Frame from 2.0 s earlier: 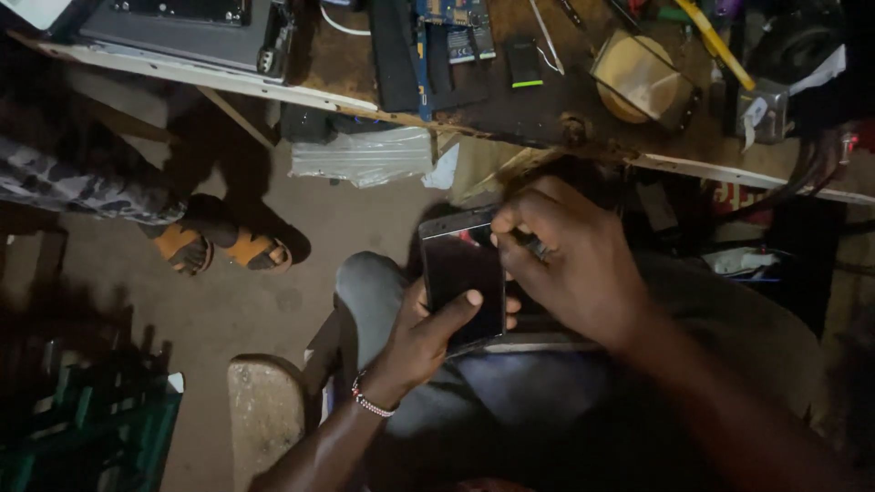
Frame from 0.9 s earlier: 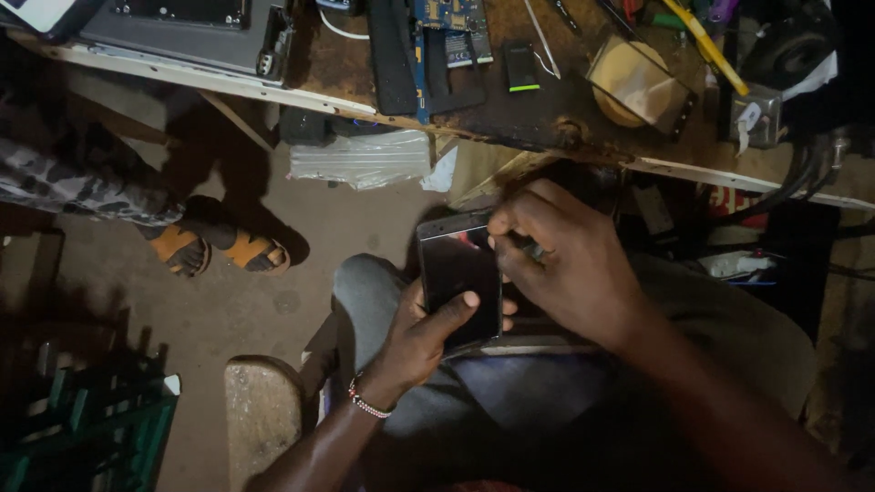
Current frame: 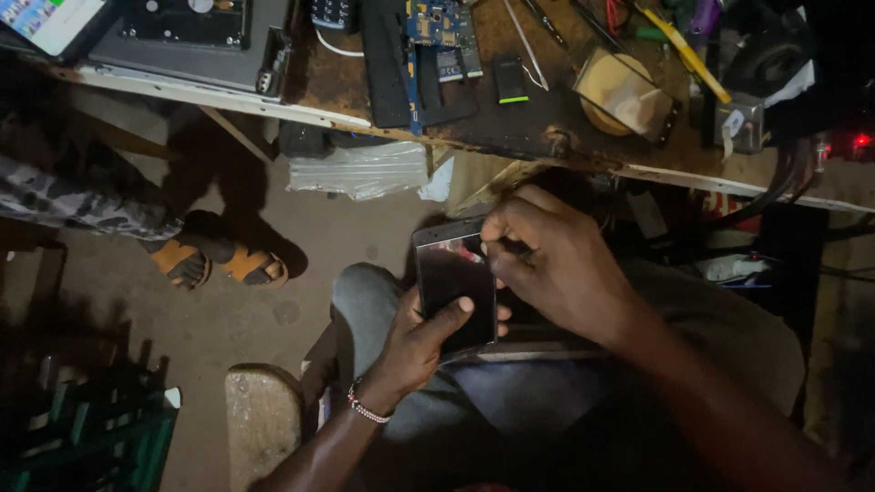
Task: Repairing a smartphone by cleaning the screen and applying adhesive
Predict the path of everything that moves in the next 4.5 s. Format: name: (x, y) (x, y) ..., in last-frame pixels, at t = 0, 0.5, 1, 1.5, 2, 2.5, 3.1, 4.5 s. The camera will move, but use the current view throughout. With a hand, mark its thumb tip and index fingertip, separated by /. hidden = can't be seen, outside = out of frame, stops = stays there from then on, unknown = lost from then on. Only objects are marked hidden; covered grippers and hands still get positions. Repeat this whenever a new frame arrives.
right hand: (501, 251)/(496, 246) (500, 249)/(494, 241) (501, 252)/(496, 247) (498, 243)/(495, 239) (490, 244)/(492, 235) (493, 247)/(496, 238) (481, 250)/(473, 205) (485, 244)/(475, 192)

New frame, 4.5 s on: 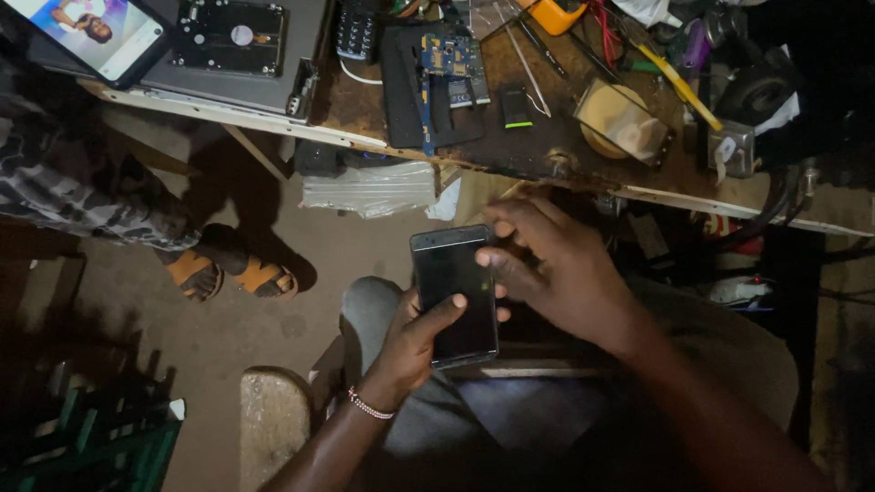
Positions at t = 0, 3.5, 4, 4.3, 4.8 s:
left hand: (473, 296)/(485, 276) (471, 298)/(484, 276) (471, 298)/(484, 275) (470, 298)/(484, 276) (452, 288)/(469, 261)

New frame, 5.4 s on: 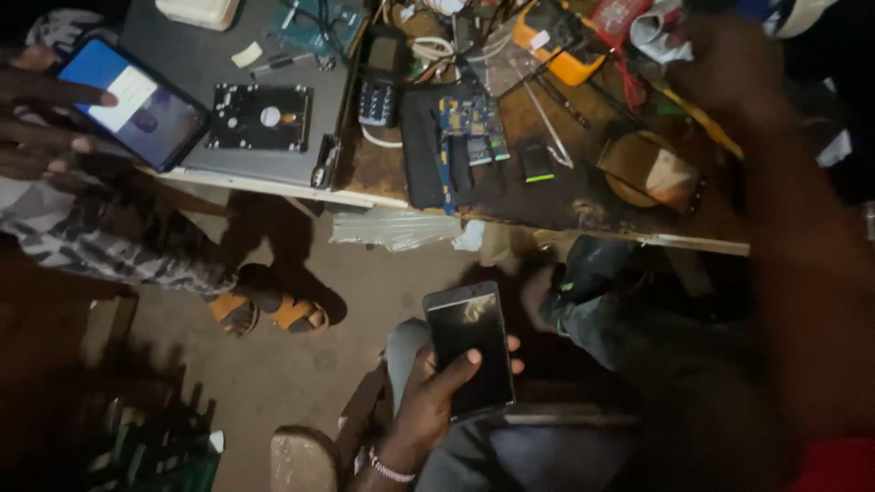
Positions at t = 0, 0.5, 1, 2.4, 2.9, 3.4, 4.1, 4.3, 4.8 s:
dark-screen smartphone with gray frame: (470, 351) (460, 353) (433, 351) outside outside outside outside outside outside
white adhesive tube: (660, 36) (684, 16) outside outside outside outside outside outside outside
left hand: (477, 348)/(495, 325) (465, 352)/(487, 324) (445, 363)/(467, 326) outside outside outside outside outside outside
right hand: (669, 71)/(670, 44) (681, 29)/(707, 1) (846, 180)/(874, 136) outside outside outside outside outside outside

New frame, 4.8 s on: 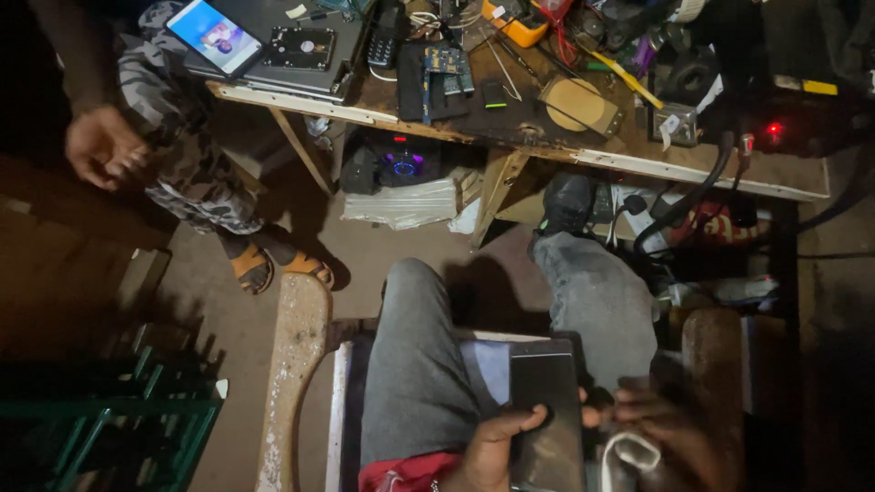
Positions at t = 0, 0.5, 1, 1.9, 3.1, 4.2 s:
dark-screen smartphone with gray frame: (545, 417) (556, 394) (572, 340) (584, 348) (567, 330) (525, 335)
white adhesive tube: (625, 459) (652, 381) (627, 362) hidden (592, 411) (592, 411)
left hand: (543, 409)/(581, 395) (559, 386)/(602, 377) (582, 336)/(612, 331) (594, 343)/(619, 326) (572, 321)/(585, 314) (532, 328)/(551, 309)
right hand: (674, 466)/(644, 427) (670, 358)/(678, 328) (625, 348)/(624, 308) (615, 427)/(597, 423) (622, 331)/(607, 335) (652, 238)/(604, 199)

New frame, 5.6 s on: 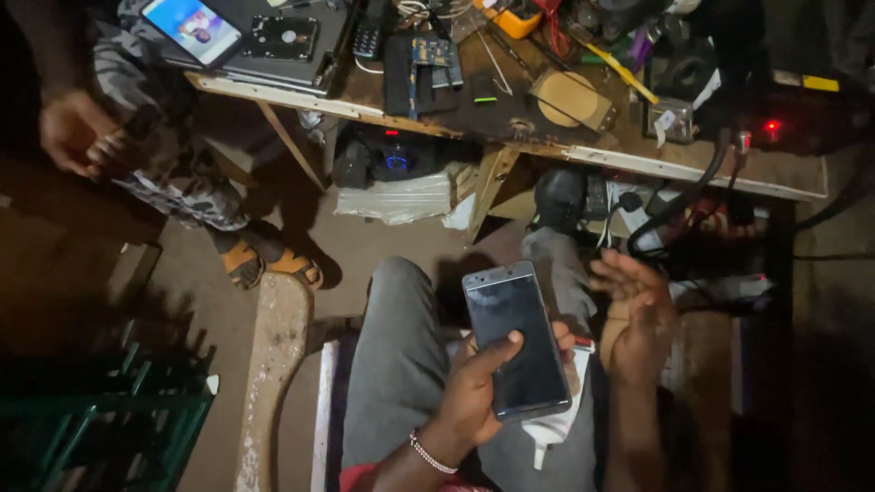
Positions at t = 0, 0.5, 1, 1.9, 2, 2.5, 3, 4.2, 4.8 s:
dark-screen smartphone with gray frame: (517, 342) (516, 345) (530, 346) (537, 346) stops
white adhesive tube: (563, 407) (563, 407) (563, 407) (563, 407) (563, 407) (563, 407) (563, 407) (564, 422) (586, 418)
left hand: (518, 338)/(556, 325) (518, 340)/(555, 330) (535, 342)/(545, 334) (545, 343)/(551, 315) (546, 343)/(563, 329) (548, 346)/(566, 324) (542, 343)/(563, 320) stops
right hand: (647, 300)/(625, 263) (645, 307)/(628, 273) (590, 358)/(592, 325) (596, 353)/(577, 335) (593, 352)/(579, 344) (597, 354)/(582, 338) (588, 359)/(577, 347) (584, 362)/(582, 352) (584, 349)/(582, 334)

